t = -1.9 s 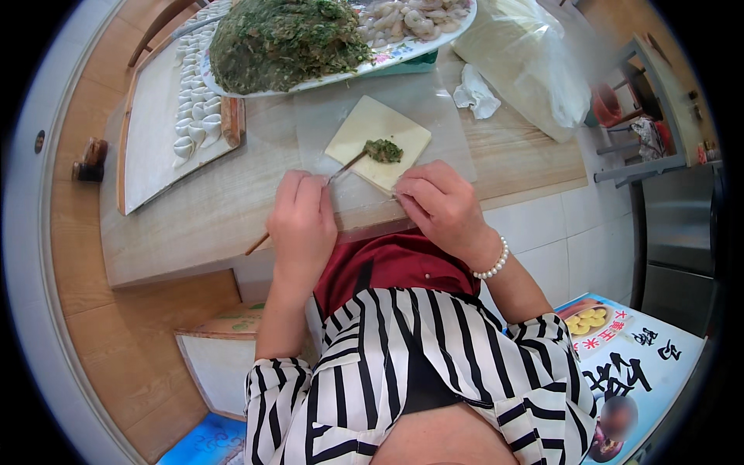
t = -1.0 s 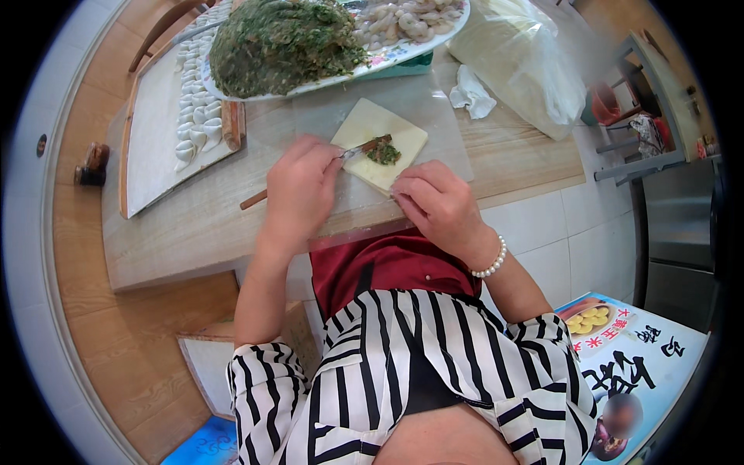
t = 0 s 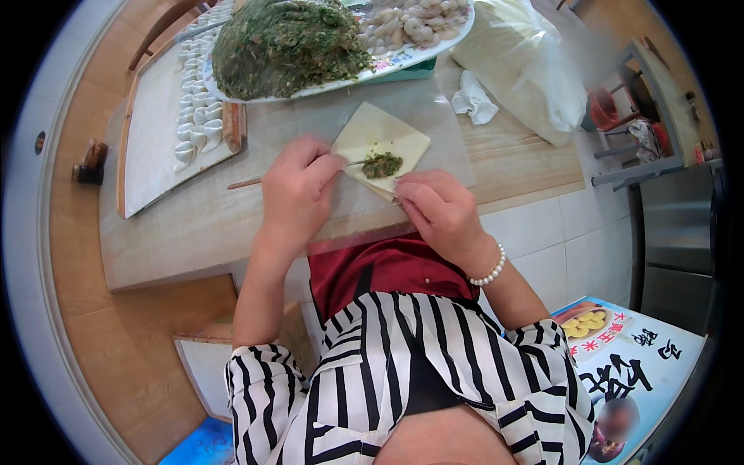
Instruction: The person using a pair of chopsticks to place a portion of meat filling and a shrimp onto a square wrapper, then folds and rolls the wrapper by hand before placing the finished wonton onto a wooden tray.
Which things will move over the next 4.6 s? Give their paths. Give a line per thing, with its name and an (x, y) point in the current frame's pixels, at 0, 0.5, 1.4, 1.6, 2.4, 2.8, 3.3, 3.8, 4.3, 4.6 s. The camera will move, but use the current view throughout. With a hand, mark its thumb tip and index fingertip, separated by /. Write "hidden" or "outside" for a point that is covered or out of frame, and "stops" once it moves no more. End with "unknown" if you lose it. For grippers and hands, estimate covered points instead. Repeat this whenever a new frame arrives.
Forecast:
thin wooden filling stick: (309, 171) (319, 181) (305, 173) (296, 161) (299, 176) (296, 159) (318, 177) (309, 182) (290, 82) (274, 86)
left hand: (327, 166)/(337, 158) (330, 177)/(333, 171) (321, 165)/(328, 157) (314, 152)/(319, 143) (322, 170)/(331, 163) (314, 152)/(317, 148) (335, 177)/(338, 170) (326, 171)/(332, 166) (345, 82)/(344, 72) (326, 77)/(328, 77)

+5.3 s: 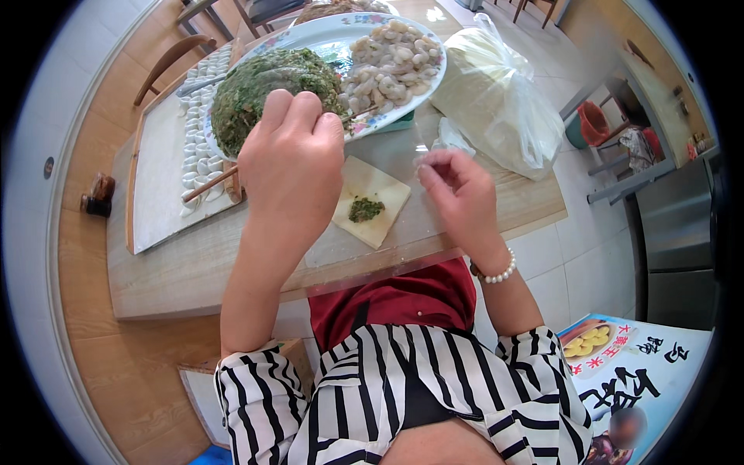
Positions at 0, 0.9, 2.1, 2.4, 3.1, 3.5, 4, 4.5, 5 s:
thin wooden filling stick: (270, 153) (301, 229) (318, 237) (310, 215) (312, 221) (315, 222) (314, 208) (343, 232) (311, 246)
square wonton wrapper: (370, 202) (370, 202) (365, 200) (366, 199) (367, 197) (372, 195) (363, 183) (404, 166) (349, 207)
small peeled shrimp: (421, 162) (396, 183) (381, 203) (382, 201) hidden hidden hidden hidden hidden
left hand: (327, 140)/(324, 140) (319, 213)/(324, 205) (333, 228)/(334, 223) (326, 209)/(330, 202) (331, 214)/(336, 205) (333, 216)/(338, 210) (324, 205)/(324, 197) (353, 225)/(349, 217) (312, 209)/(328, 208)
right hand: (418, 170)/(420, 164) (395, 186)/(395, 183) (392, 235)/(392, 232) (390, 232)/(388, 226) (376, 196)/(377, 191) (366, 187)/(371, 176) (376, 162)/(382, 149) (370, 189)/(381, 160) (382, 200)/(368, 176)

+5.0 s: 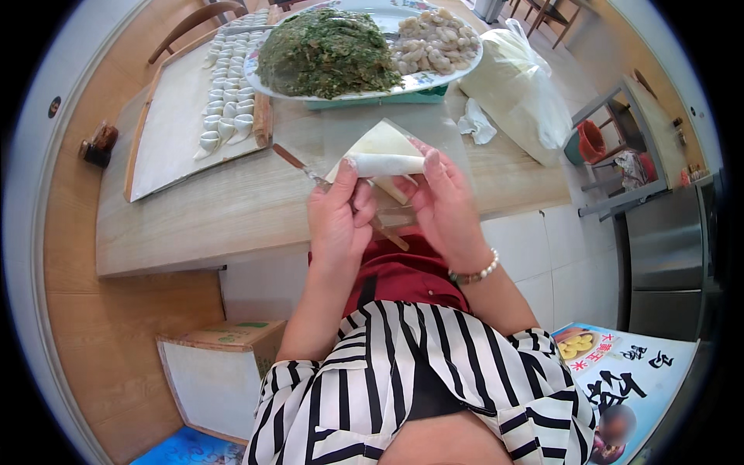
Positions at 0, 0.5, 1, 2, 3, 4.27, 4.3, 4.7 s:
thin wooden filling stick: (338, 195) (333, 186) (317, 161) (299, 167) (173, 101) (216, 65) (214, 65) (185, 78)
square wonton wrapper: (384, 160) (375, 168) (368, 171) (351, 151) (196, 96) (222, 73) (220, 72) hidden
left hand: (347, 157)/(361, 160) (342, 147)/(347, 157) (342, 132)/(342, 142) (322, 140)/(325, 137) (189, 90)/(189, 96) (225, 70)/(222, 62) (222, 70)/(219, 63) (190, 71)/(194, 69)
right hand: (420, 154)/(403, 136) (405, 163)/(404, 162) (395, 185)/(384, 184) (368, 162)/(357, 140) (450, 178)/(455, 159) (440, 187)/(441, 181) (437, 186)/(439, 179) (418, 198)/(416, 187)

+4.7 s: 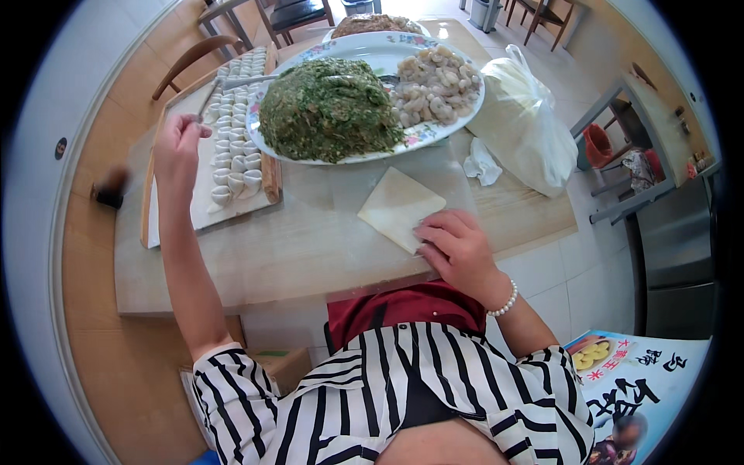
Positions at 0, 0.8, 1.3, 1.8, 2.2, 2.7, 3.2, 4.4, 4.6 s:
thin wooden filling stick: (194, 126) (284, 202) (355, 213) (358, 194) (359, 204) (268, 178) (280, 189) (350, 228) (348, 236)
portion of green meat filling: hidden hidden hidden hidden hidden hidden (337, 148) (407, 218) (407, 218)
left hand: (198, 119)/(202, 115) (296, 191)/(296, 182) (368, 208)/(369, 194) (377, 194)/(372, 186) (373, 199)/(366, 194) (284, 173)/(283, 165) (291, 172)/(290, 164) (369, 222)/(378, 217) (366, 230)/(373, 223)
right hand: (428, 242)/(426, 233) (421, 240)/(420, 232) (420, 207)/(423, 204) (432, 188)/(439, 179) (426, 191)/(437, 180) (402, 229)/(383, 196) (426, 259)/(415, 232) (427, 272)/(412, 247) (425, 273)/(414, 247)

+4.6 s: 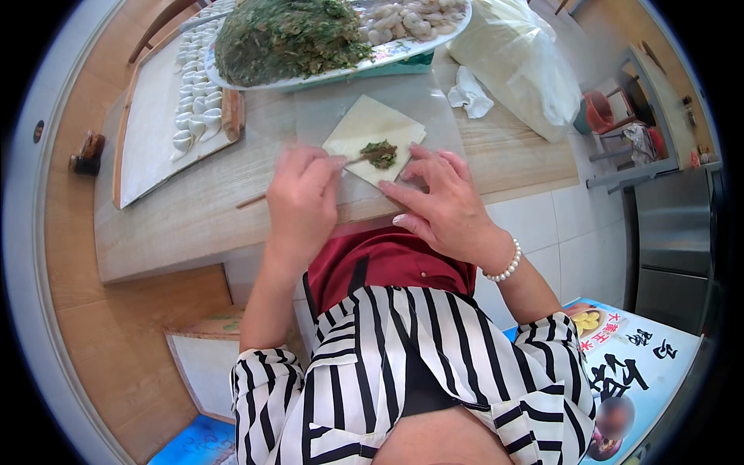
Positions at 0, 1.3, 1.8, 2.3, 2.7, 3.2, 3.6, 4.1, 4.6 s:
thin wooden filling stick: (312, 177) outside (276, 64) (310, 166) (313, 154) (316, 172) (320, 177) (317, 153) (317, 171)
small peeled shrimp: hidden hidden (377, 47) (389, 136) (401, 141) (398, 148) (399, 146) (398, 148) hidden
left hand: (332, 170)/(340, 161) (359, 27)/(358, 28) (323, 61)/(327, 59) (329, 157)/(339, 147) (329, 148)/(336, 141) (331, 168)/(337, 161) (334, 172)/(339, 166) (335, 150)/(340, 142) (340, 163)/(348, 155)
right hand: (403, 219)/(387, 188) (398, 224)/(385, 190) (394, 224)/(386, 192) (408, 210)/(397, 185) (420, 145)/(413, 139) (414, 162)/(405, 155) (403, 188)/(399, 183) (399, 176)/(397, 170) (385, 143)/(391, 138)

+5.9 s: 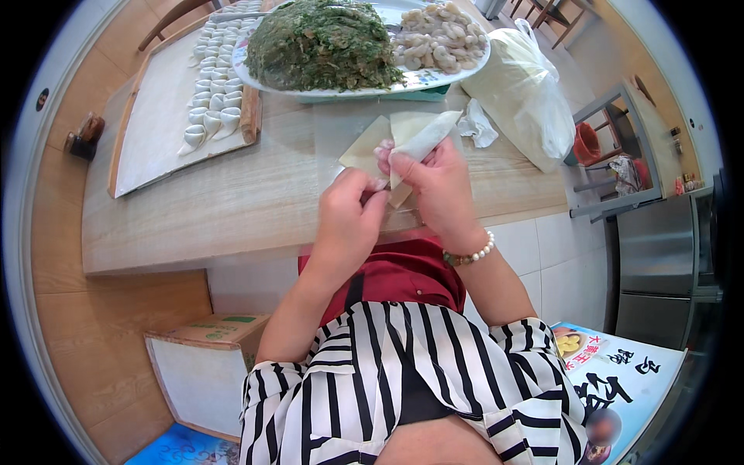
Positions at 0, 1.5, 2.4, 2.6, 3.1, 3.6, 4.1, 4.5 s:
thin wooden filling stick: (360, 203) (304, 177) (271, 173) (276, 179) (257, 205) (162, 95) (195, 72) hidden
square wonton wrapper: (421, 138) (355, 172) (331, 155) (335, 152) (300, 172) (189, 95) (215, 64) (218, 68)
left hand: (376, 194)/(370, 193) (326, 141)/(325, 148) (300, 143)/(302, 152) (298, 144)/(306, 144) (265, 164)/(279, 168) (177, 85)/(174, 94) (202, 68)/(201, 69) (201, 69)/(199, 70)
right hand: (393, 154)/(402, 132) (388, 195)/(371, 189) (339, 149)/(336, 123) (345, 158)/(332, 149) (270, 146)/(275, 150) (441, 181)/(440, 166) (443, 184)/(441, 173) (442, 188)/(439, 179)

